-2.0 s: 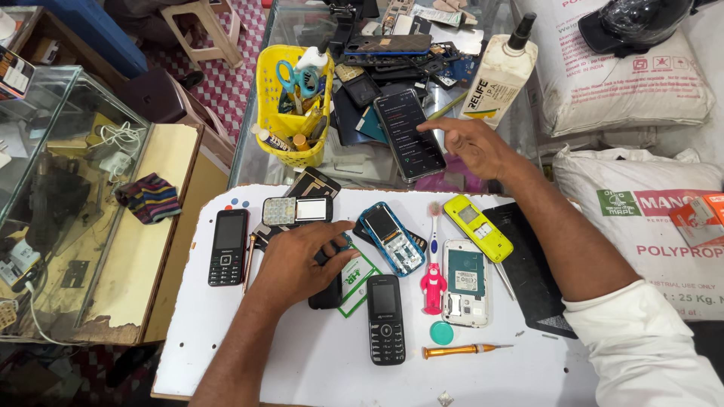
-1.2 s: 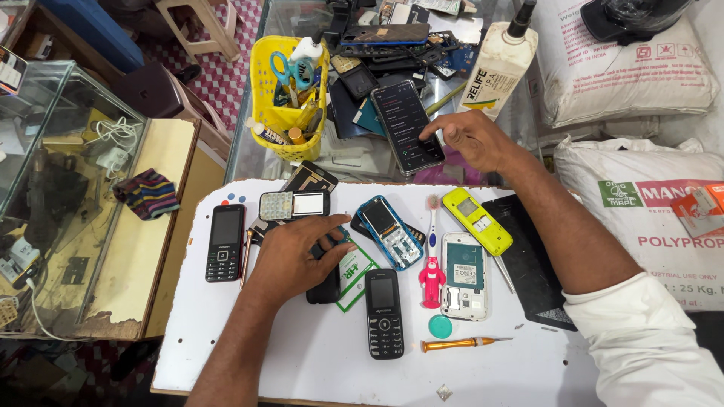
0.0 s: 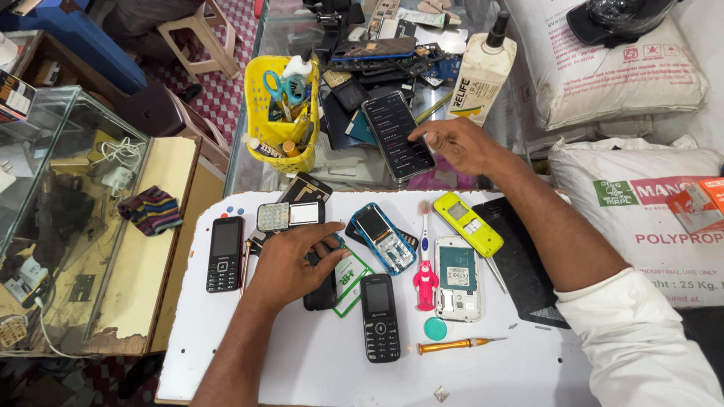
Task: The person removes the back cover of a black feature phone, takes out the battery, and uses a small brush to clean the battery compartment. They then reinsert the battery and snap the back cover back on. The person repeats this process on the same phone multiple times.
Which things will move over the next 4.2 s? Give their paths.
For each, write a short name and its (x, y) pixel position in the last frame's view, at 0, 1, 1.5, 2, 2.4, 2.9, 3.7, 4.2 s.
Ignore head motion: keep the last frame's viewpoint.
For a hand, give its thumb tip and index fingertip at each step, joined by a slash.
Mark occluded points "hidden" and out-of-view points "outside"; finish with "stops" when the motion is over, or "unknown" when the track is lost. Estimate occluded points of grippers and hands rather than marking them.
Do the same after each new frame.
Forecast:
left hand: (344, 256)/(342, 225) (343, 256)/(341, 225) (342, 255)/(340, 224) (342, 255)/(341, 223) (341, 255)/(340, 224) (341, 255)/(339, 224) (347, 244)/(342, 220) (367, 264)/(362, 236)
right hand: (428, 138)/(414, 140) (428, 140)/(421, 151) (427, 139)/(416, 138) (428, 142)/(419, 145) (430, 140)/(416, 142) (429, 140)/(415, 139) (456, 294)/(445, 260) (465, 360)/(467, 337)

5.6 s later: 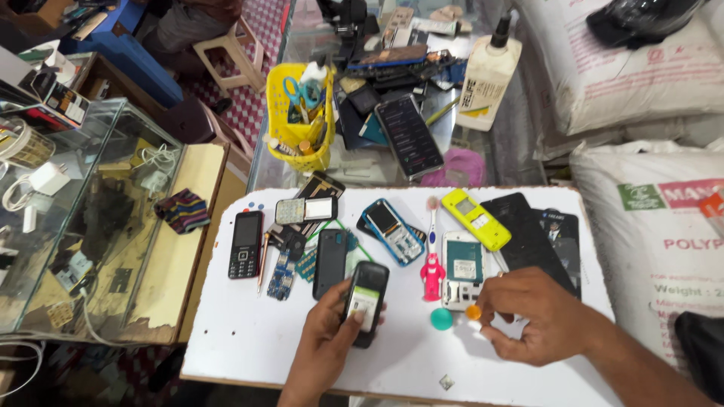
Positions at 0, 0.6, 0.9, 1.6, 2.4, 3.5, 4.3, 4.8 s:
black feature phone: (364, 303) (376, 284) (379, 285) (384, 298) (363, 307) (359, 299) stops
white and green phone battery: (362, 309) (380, 292) (382, 294) (385, 308) (362, 319) stops
orange precision screwdriver: (475, 313) (503, 294) (502, 295) (503, 291) (510, 283) (464, 373) (465, 344) (479, 340)
teal round cap: (441, 319) (441, 319) (441, 319) (441, 319) (441, 319) (449, 368) (455, 342) (464, 340)
small square metal piece: (446, 382) (446, 382) (446, 382) (446, 382) (446, 382) (437, 368) hidden hidden
left hand: (365, 309)/(364, 274) (384, 325)/(364, 264) (385, 325)/(366, 264) (396, 325)/(381, 278) (385, 317)/(369, 293) (383, 312)/(368, 297) (387, 311)/(373, 293) (389, 312)/(375, 294)
right hand: (485, 329)/(489, 317) (496, 304)/(488, 293) (493, 303)/(486, 294) (491, 300)/(486, 290) (511, 289)/(505, 292) (467, 393)/(447, 367) (470, 365)/(448, 340) (480, 359)/(452, 335)

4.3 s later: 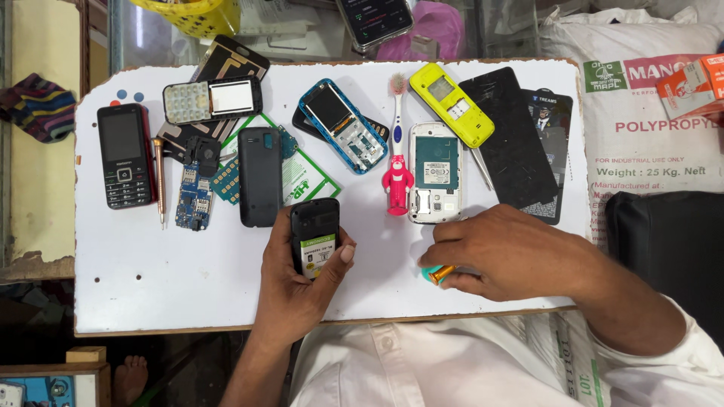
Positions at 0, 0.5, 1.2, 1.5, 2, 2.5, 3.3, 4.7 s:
black feature phone: (317, 240) (317, 241) (311, 235) (318, 233) (308, 239) (298, 225) (309, 223) (349, 218)
white and green phone battery: (319, 254) (320, 254) (316, 248) (320, 244) (301, 253) (291, 240) (312, 229) (348, 239)
orange precision screwdriver: (443, 272) (461, 269) (447, 272) (478, 228) (469, 216) (427, 263) (427, 184) (427, 177)
teal round cap: (432, 272) (443, 270) (440, 277) (478, 246) (483, 252) stops
white smartphone with open back: (437, 173) (437, 173) (437, 173) (437, 173) (437, 173) (398, 231) (400, 237) (400, 237)
left hand: (351, 247)/(330, 226) (353, 248)/(332, 227) (346, 249)/(303, 192) (348, 251)/(288, 181) (341, 253)/(312, 177) (325, 239)/(291, 170) (311, 238)/(267, 172) (387, 238)/(380, 216)
right hand: (447, 294)/(420, 267) (459, 287)/(428, 263) (452, 297)/(429, 269) (478, 274)/(474, 229) (463, 236)/(446, 196) (433, 276)/(402, 242) (413, 213)/(412, 192) (412, 196)/(407, 178)

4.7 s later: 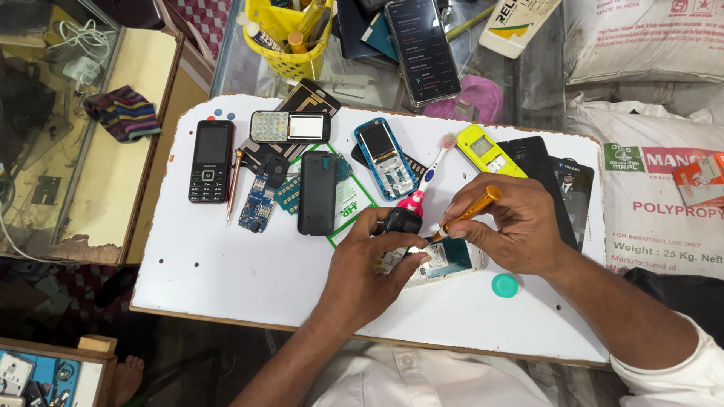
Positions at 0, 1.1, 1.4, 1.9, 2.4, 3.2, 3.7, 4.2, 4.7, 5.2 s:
black feature phone: (394, 240) (391, 243) (392, 241) (375, 249) (336, 259) (330, 263) (346, 253) (404, 225) (409, 160) (399, 160)
white and green phone battery: (390, 258) (386, 259) (385, 259) (377, 250) (343, 263) (337, 267) (352, 260) (410, 235) (442, 204) (462, 214)
orange precision screwdriver: (468, 213) (469, 225) (468, 224) (478, 211) (471, 213) (454, 213) (425, 244) (437, 250) stops
left hand: (425, 262)/(421, 242) (425, 265)/(421, 250) (423, 262)/(423, 249) (381, 241)/(379, 204) (333, 253)/(311, 222) (322, 264)/(301, 225) (333, 232)/(343, 211) (388, 197)/(407, 164) (382, 122)/(417, 96) (352, 120)/(402, 101)
right hand: (454, 227)/(452, 212) (450, 247)/(452, 228) (452, 244)/(451, 225) (460, 226)/(462, 212) (454, 230)/(453, 212) (449, 233)/(448, 220) (428, 262)/(409, 233) (417, 277)/(412, 208) (444, 215)/(453, 198) (432, 220)/(435, 182)

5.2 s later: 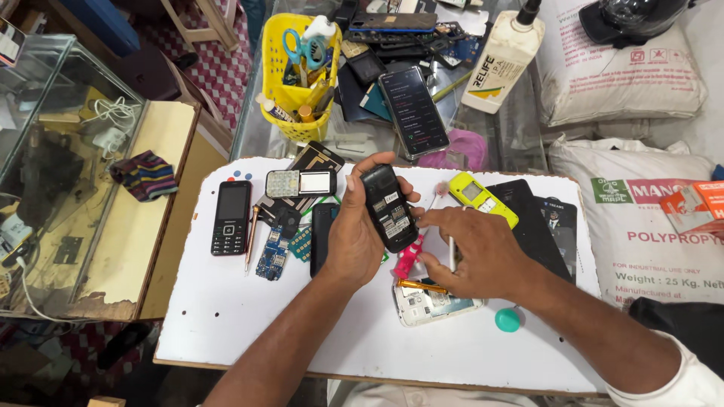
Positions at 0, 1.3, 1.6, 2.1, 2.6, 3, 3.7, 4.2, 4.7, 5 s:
black feature phone: (389, 208) (410, 211) (418, 218) (407, 227) (403, 226) (404, 225) (415, 234) (413, 236) (408, 235) (403, 231)
white and green phone battery: (452, 253) (475, 225) (449, 220) (416, 233) (408, 233) (406, 231) (422, 228) (452, 198) (449, 197) (442, 199)
left hand: (346, 177)/(388, 158) (398, 176)/(417, 163) (401, 173)/(430, 177) (370, 184)/(420, 179) (359, 183)/(414, 180) (370, 189)/(411, 177) (388, 192)/(428, 183) (429, 215)/(431, 186) (440, 225)/(428, 188) (432, 219)/(420, 186)
right hand: (425, 260)/(425, 225) (472, 226)/(462, 212) (461, 221)/(458, 194) (426, 235)/(418, 214) (420, 252)/(409, 211) (410, 278)/(407, 209) (439, 215)/(436, 202) (466, 188)/(449, 191) (460, 188)/(443, 189) (459, 193)/(447, 188)

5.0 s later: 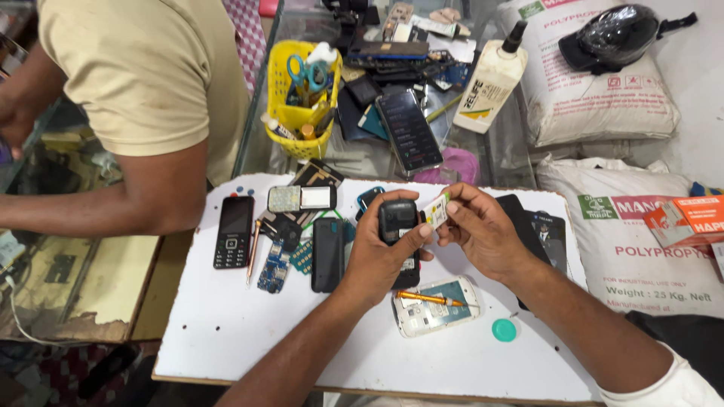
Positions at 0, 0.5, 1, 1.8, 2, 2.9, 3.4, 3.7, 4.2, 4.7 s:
white and green phone battery: (437, 211) (433, 213) (436, 215) (442, 214) (438, 224) (412, 252) stops
left hand: (428, 229)/(416, 199) (420, 221)/(410, 199) (426, 237)/(415, 201) (419, 230)/(414, 205) (384, 204)/(407, 197) (387, 202)/(419, 202) (392, 205)/(424, 206) stops
right hand: (453, 205)/(441, 201) (450, 210)/(442, 202) (450, 216)/(440, 205) (458, 215)/(450, 201) (453, 227)/(448, 208) (419, 251)/(413, 231) stops

